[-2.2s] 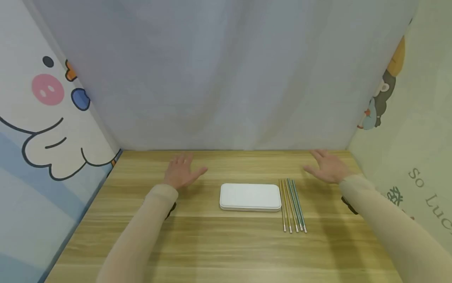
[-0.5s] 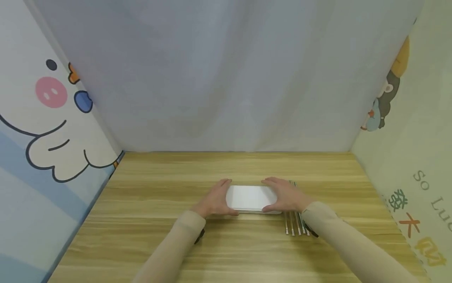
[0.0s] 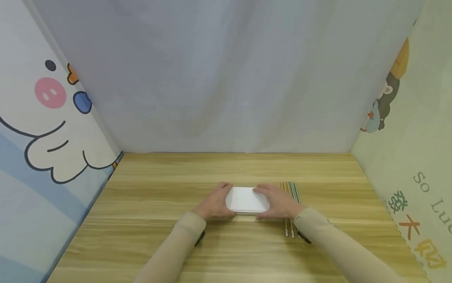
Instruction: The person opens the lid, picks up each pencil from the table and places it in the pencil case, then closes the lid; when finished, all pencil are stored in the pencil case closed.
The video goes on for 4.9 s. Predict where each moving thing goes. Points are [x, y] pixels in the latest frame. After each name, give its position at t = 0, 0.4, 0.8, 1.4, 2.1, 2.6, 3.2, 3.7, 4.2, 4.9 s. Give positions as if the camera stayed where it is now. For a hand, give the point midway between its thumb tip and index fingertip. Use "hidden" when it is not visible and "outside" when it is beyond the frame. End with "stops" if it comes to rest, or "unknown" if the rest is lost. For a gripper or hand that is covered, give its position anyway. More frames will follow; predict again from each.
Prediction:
right hand: [251, 199] [251, 199] [251, 199] [250, 199] [251, 200] [252, 199] [252, 198] [254, 196] [261, 196] [264, 188]

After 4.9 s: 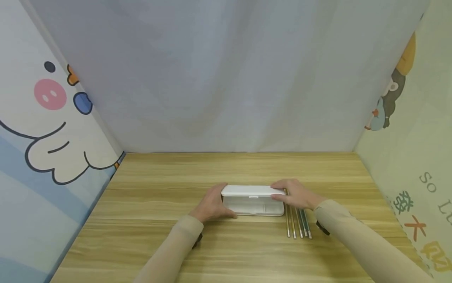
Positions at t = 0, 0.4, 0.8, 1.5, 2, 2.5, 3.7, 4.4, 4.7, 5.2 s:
right hand: [265, 189] [268, 183] [269, 180] [270, 174] [270, 167] [273, 164] [273, 165] [275, 165] [280, 168] [293, 181]

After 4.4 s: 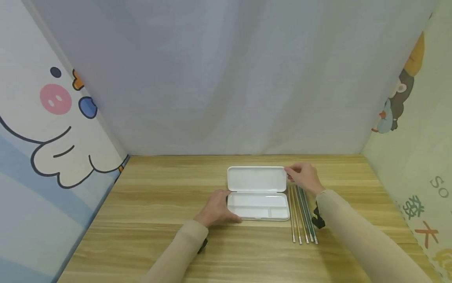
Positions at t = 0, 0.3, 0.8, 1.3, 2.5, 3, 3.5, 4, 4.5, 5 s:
green pencil with eraser: [309, 214] [309, 214] [309, 214] [309, 214] [314, 213] [311, 203] [302, 195] [284, 195] [275, 194] [266, 197]
right hand: [280, 168] [284, 171] [298, 185] [300, 198] [305, 207] [302, 199] [293, 191] [277, 192] [268, 191] [261, 194]

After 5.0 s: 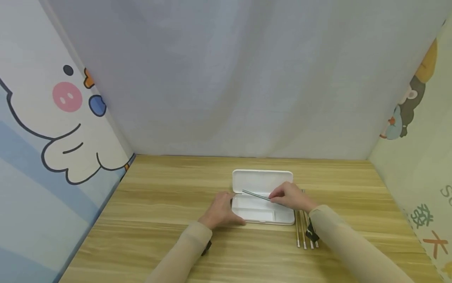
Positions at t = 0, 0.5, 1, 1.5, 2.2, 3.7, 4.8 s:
green pencil with eraser: [270, 200] [267, 202] [264, 205] [262, 208] stops
right hand: [265, 196] [261, 198] [257, 202] [256, 203] [257, 204] [278, 201] [301, 205]

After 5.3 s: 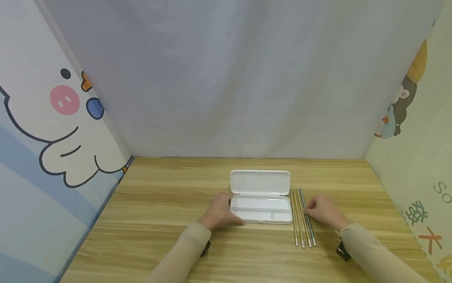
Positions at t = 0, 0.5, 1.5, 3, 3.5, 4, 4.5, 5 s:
green pencil with eraser: [308, 217] [308, 216] [310, 211] [277, 203] [272, 204] [266, 203] [264, 204] [262, 204]
right hand: [298, 208] [300, 210] [301, 206] [268, 197] [263, 200] [259, 199] [257, 200] [255, 199]

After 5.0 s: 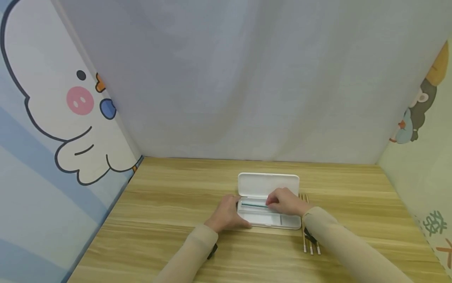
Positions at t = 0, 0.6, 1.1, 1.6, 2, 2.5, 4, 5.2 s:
right hand: [262, 202] [260, 205] [259, 205] [258, 204] [259, 203] [270, 198] [296, 204] [303, 210]

